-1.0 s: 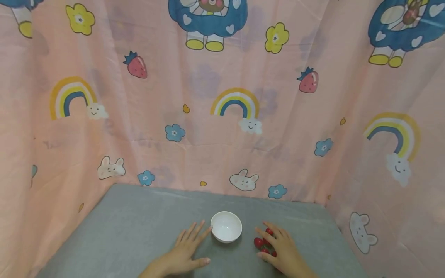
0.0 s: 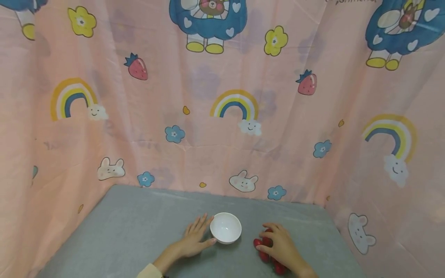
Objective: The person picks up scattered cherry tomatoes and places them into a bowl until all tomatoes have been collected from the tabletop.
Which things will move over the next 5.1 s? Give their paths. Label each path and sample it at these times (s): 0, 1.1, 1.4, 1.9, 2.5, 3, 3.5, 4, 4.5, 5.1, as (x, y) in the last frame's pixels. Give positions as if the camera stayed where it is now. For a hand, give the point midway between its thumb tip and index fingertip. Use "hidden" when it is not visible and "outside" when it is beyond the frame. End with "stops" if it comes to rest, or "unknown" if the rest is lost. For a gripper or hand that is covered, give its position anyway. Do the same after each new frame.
red cherry tomato: (257, 243) (256, 243) (257, 242) (255, 235) (248, 222) (235, 218) (228, 221) (226, 224) (225, 228) (224, 230)
right hand: (263, 240) (261, 242) (262, 241) (260, 235) (254, 222) (241, 218) (234, 221) (233, 224) (231, 223) (234, 221)

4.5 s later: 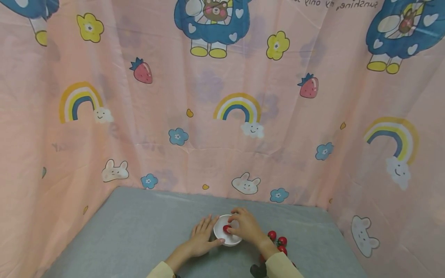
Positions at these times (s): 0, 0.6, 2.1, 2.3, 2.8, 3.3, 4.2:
right hand: (234, 225) (237, 223) (272, 235) (274, 239) (274, 243) (273, 243) (271, 240)

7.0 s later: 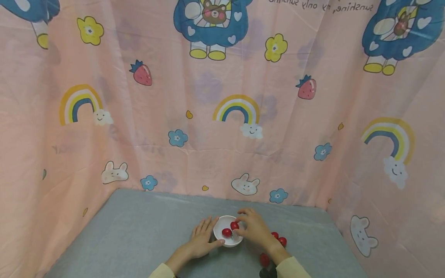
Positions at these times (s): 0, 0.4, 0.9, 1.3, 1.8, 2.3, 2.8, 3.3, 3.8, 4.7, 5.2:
red cherry tomato: (275, 236) (275, 236) (275, 236) (275, 236) (275, 236) (275, 236) (275, 236) (274, 235) (274, 235) (271, 233) (261, 229)
right hand: (241, 226) (241, 225) (243, 225) (250, 225) (263, 224) (272, 229) (275, 234) (276, 236) (277, 236) (274, 234) (264, 228)

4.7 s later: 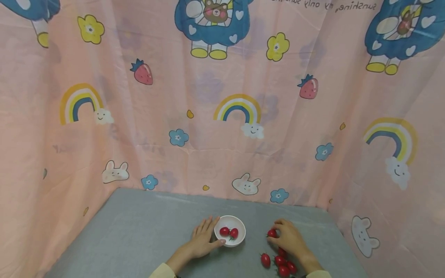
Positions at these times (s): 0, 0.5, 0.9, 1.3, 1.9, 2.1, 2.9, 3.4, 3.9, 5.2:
red cherry tomato: (272, 233) (261, 229) (252, 225) (242, 224) (234, 229) (233, 230) (227, 236) stops
right hand: (275, 234) (265, 228) (256, 225) (246, 224) (237, 229) (236, 230) (244, 226) (255, 229) (263, 243) (269, 261)

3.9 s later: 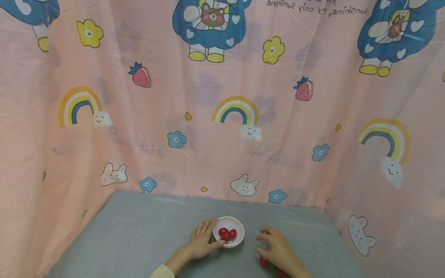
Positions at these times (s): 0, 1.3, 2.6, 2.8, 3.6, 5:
red cherry tomato: (264, 261) (265, 260) (246, 232) (242, 227) (234, 222) (229, 225)
right hand: (262, 244) (268, 262) (248, 232) (245, 228) (238, 221) (265, 223)

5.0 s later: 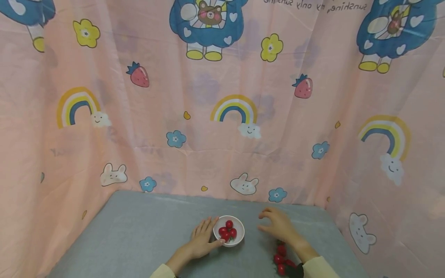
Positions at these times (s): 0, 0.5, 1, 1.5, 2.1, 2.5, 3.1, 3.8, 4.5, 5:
red cherry tomato: (281, 242) (281, 242) (282, 240) (282, 240) (269, 229) (253, 223) (238, 227) (233, 239) stops
right hand: (264, 222) (282, 232) (286, 238) (285, 240) (272, 229) (257, 223) (242, 227) (243, 227) (266, 229) (281, 242)

